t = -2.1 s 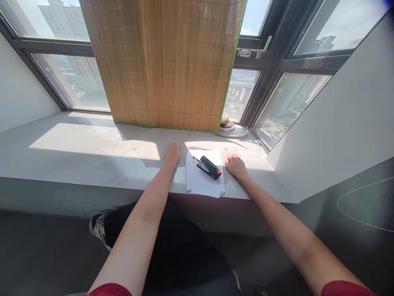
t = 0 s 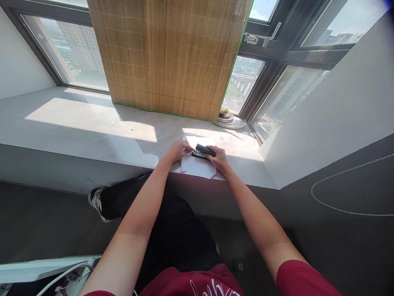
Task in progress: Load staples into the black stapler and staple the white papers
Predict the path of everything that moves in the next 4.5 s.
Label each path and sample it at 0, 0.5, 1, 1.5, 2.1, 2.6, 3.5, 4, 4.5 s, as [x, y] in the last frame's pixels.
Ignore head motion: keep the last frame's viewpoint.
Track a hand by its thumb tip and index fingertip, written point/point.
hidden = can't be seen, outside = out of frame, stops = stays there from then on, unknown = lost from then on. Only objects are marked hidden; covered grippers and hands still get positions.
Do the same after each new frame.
black stapler: [204, 152] [204, 156] [204, 155] [230, 152] [220, 149] [216, 146] [214, 148] [217, 147] [224, 145]
left hand: [190, 151]/[194, 152] [196, 159]/[197, 151] [196, 156]/[197, 151] [185, 148]/[182, 145] [204, 158]/[205, 150] [210, 162]/[212, 154] [210, 162]/[213, 154] [208, 162]/[211, 154] [204, 157]/[205, 151]
right hand: [204, 154]/[204, 148] [204, 158]/[203, 152] [203, 156]/[203, 150] [231, 151]/[231, 147] [219, 150]/[215, 143] [218, 147]/[212, 141] [218, 149]/[209, 143] [220, 147]/[213, 141] [226, 145]/[225, 137]

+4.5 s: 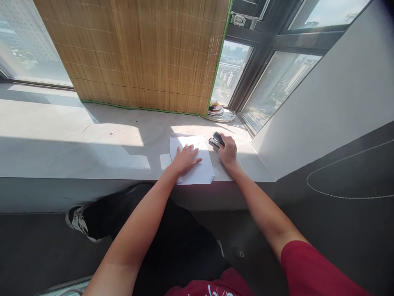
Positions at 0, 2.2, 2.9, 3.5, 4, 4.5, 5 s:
black stapler: [217, 141] [207, 147] [207, 147] [201, 146] [195, 144] [193, 148] [193, 148]
white papers: [191, 160] [204, 157] [159, 151] [192, 158] stops
left hand: [198, 157]/[198, 150] [142, 132]/[146, 149] [177, 157]/[168, 158] [176, 146]/[165, 154] [171, 143]/[174, 143] [174, 151]/[177, 149] [172, 148]/[176, 146]
right hand: [220, 141]/[218, 132] [200, 139]/[196, 133] [167, 127]/[164, 131] unknown

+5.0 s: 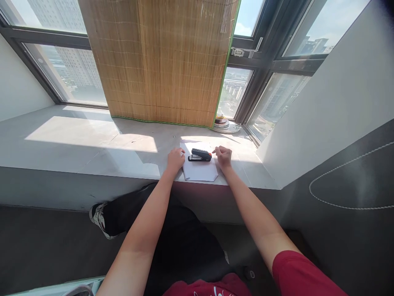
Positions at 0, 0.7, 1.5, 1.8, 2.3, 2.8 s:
left hand: [182, 154]/[186, 153] [177, 143]/[181, 144] [179, 148]/[185, 145] [178, 148]/[179, 143] [189, 143]/[187, 145] [194, 145]/[192, 146]
right hand: [216, 148]/[213, 155] [208, 149]/[207, 152] [201, 157]/[194, 156] [201, 154]/[200, 151] [198, 155]/[199, 151] [193, 150]/[189, 148]

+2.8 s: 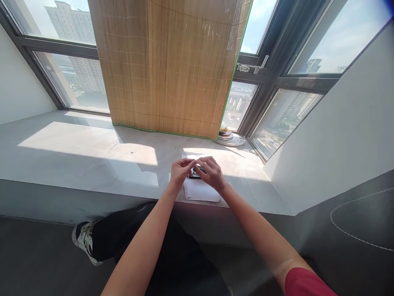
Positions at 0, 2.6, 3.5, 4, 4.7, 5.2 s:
black stapler: [197, 172] [197, 172] [204, 173] [204, 171] [204, 173] [209, 171]
left hand: [198, 161]/[196, 162] [183, 159]/[186, 157] [186, 173]/[190, 174] stops

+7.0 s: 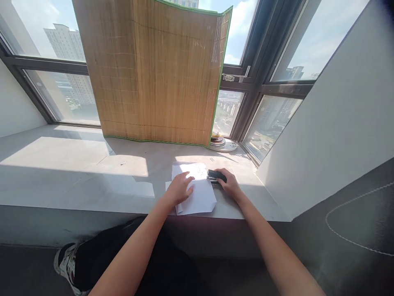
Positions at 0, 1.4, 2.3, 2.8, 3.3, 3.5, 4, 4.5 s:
black stapler: [217, 176] [199, 171] [201, 172] [202, 172] [210, 172] [213, 171] [188, 185] [217, 183]
white papers: [193, 189] [194, 194] [195, 192] [195, 192] [193, 193] [192, 192] [188, 193] [216, 189]
left hand: [191, 187]/[194, 180] [209, 200]/[209, 184] [209, 198]/[209, 184] [209, 198]/[209, 183] [208, 196]/[202, 180] [200, 187]/[199, 178] [163, 172]/[165, 180] [163, 173]/[164, 181]
right hand: [217, 179]/[213, 173] [210, 174]/[203, 170] [211, 177]/[201, 171] [211, 175]/[204, 169] [216, 173]/[214, 164] [219, 172]/[217, 164] [192, 181]/[191, 176] [217, 180]/[217, 173]

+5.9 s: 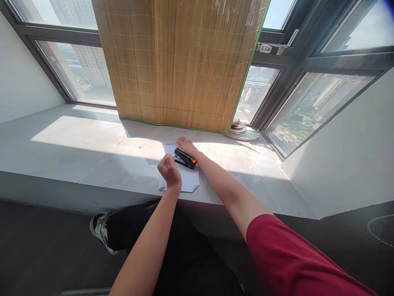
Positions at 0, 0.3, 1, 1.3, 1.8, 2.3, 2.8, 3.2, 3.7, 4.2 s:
black stapler: [185, 159] [185, 159] [214, 166] [219, 165] [215, 168] [215, 168] [214, 167] [196, 173] [216, 168] [208, 171]
white papers: [182, 169] [216, 180] stops
left hand: [169, 157]/[171, 167] [173, 156]/[175, 168] [194, 167]/[198, 169] [199, 170]/[202, 167] [193, 169]/[199, 166] [193, 166]/[197, 162] [183, 157]/[188, 155] [177, 158]/[186, 155] [176, 156]/[183, 154] [178, 150]/[192, 151]
right hand: [178, 145]/[178, 139] [177, 154]/[175, 149] [213, 170]/[213, 163] [220, 169]/[219, 164] [230, 163]/[228, 170] [230, 163]/[235, 174] [213, 169]/[213, 165] [201, 177]/[192, 176] [216, 170]/[215, 168] [200, 169]/[199, 167]

